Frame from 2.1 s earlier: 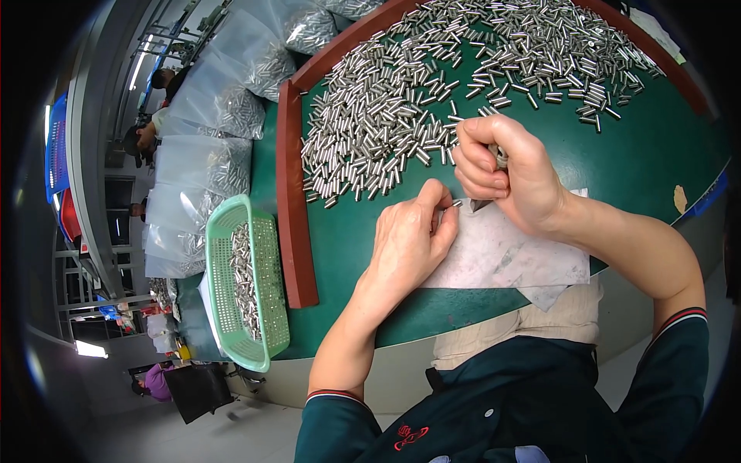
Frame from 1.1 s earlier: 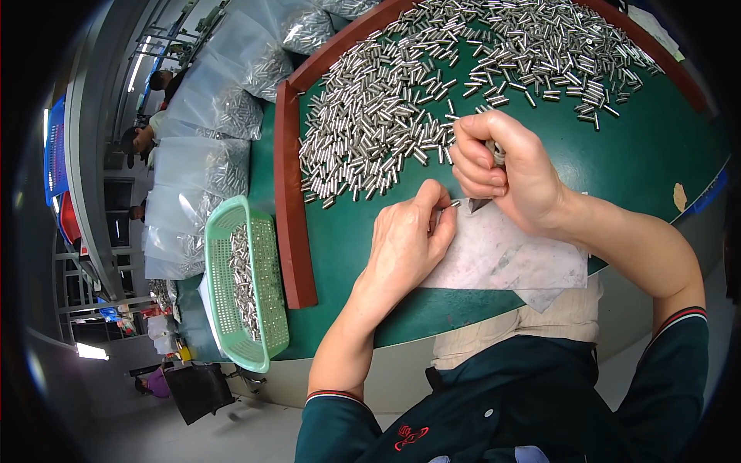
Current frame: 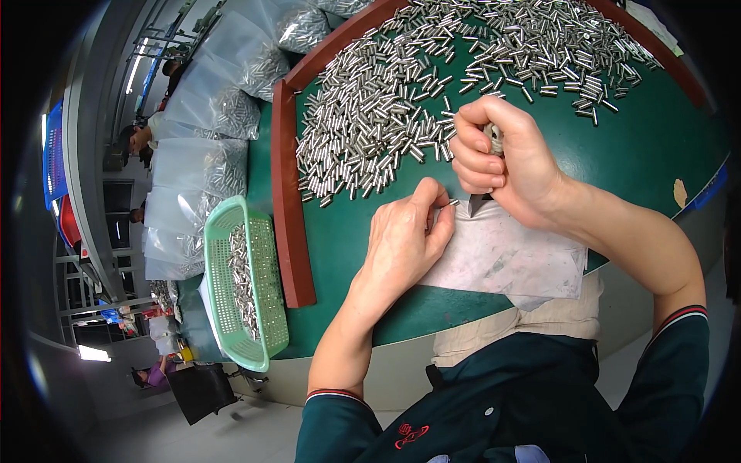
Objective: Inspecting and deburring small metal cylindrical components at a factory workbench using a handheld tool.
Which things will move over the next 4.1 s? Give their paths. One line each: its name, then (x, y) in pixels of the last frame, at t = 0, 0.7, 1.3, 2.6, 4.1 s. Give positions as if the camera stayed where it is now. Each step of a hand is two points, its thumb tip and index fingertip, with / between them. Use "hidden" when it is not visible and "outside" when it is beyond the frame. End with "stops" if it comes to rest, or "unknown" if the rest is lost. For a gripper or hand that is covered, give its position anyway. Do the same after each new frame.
small metal cylinder: (453, 203) (454, 201) (452, 198) (420, 170) (461, 209)
handful of small metal cylinders: hidden hidden hidden (410, 218) (429, 222)
left hand: (444, 211)/(434, 206) (444, 209)/(436, 215) (440, 207)/(430, 214) (411, 170)/(426, 165) (451, 216)/(440, 217)

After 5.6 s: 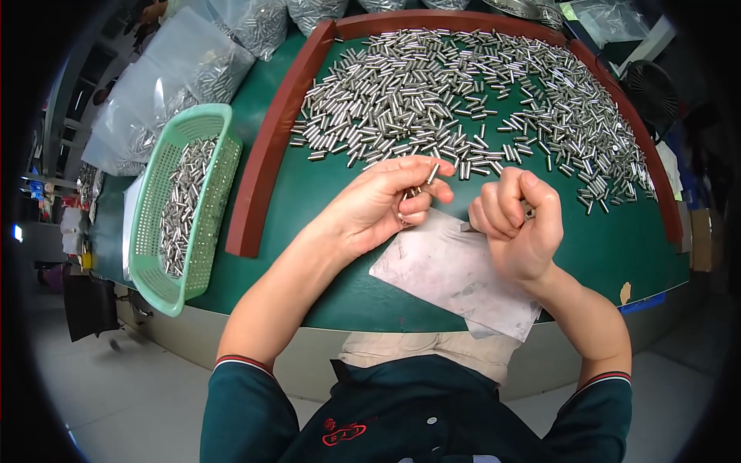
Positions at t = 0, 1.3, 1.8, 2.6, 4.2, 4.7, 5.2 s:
handheld deburring blade with wrapped handle: (472, 227) hidden (476, 228) (484, 237) hidden (473, 234) (477, 238)
small metal cylinder: hidden (397, 163) (451, 220) (452, 237) (421, 161) hidden hidden
handful of small metal cylinders: (410, 193) hidden (430, 215) (417, 232) (403, 185) hidden hidden
left hand: (426, 162)/(445, 171) (391, 172)/(388, 161) (432, 216)/(430, 212) (435, 239)/(432, 236) (420, 153)/(439, 161) (129, 134)/(143, 124) (144, 184)/(128, 163)

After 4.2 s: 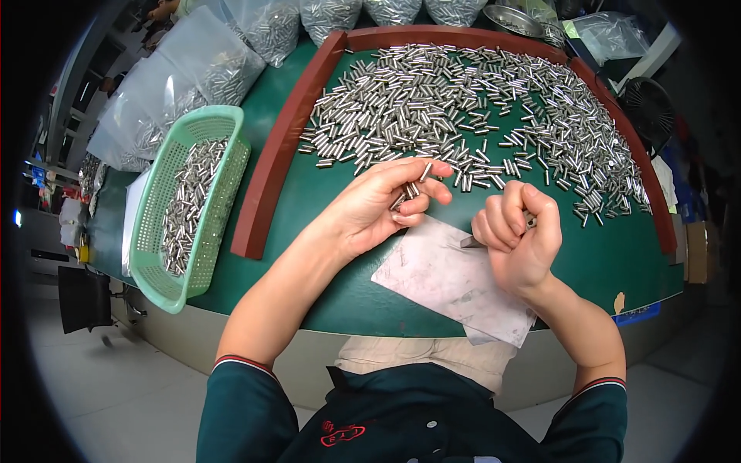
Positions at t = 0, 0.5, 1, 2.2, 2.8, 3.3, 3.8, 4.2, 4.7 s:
handheld deburring blade with wrapped handle: hidden (472, 243) (475, 247) (481, 247) (548, 227) (554, 265) (572, 284) (579, 253) hidden
stained white cloth: (454, 279) (454, 279) (454, 279) (454, 279) (454, 279) (453, 279) (462, 291) stops
left hand: (424, 165)/(442, 173) (147, 126)/(160, 119) (154, 179)/(139, 157) (183, 249)/(178, 230) (374, 201)/(370, 144) (445, 187)/(443, 126) (460, 185)/(464, 125) (448, 207)/(455, 143) (445, 164)/(437, 103)

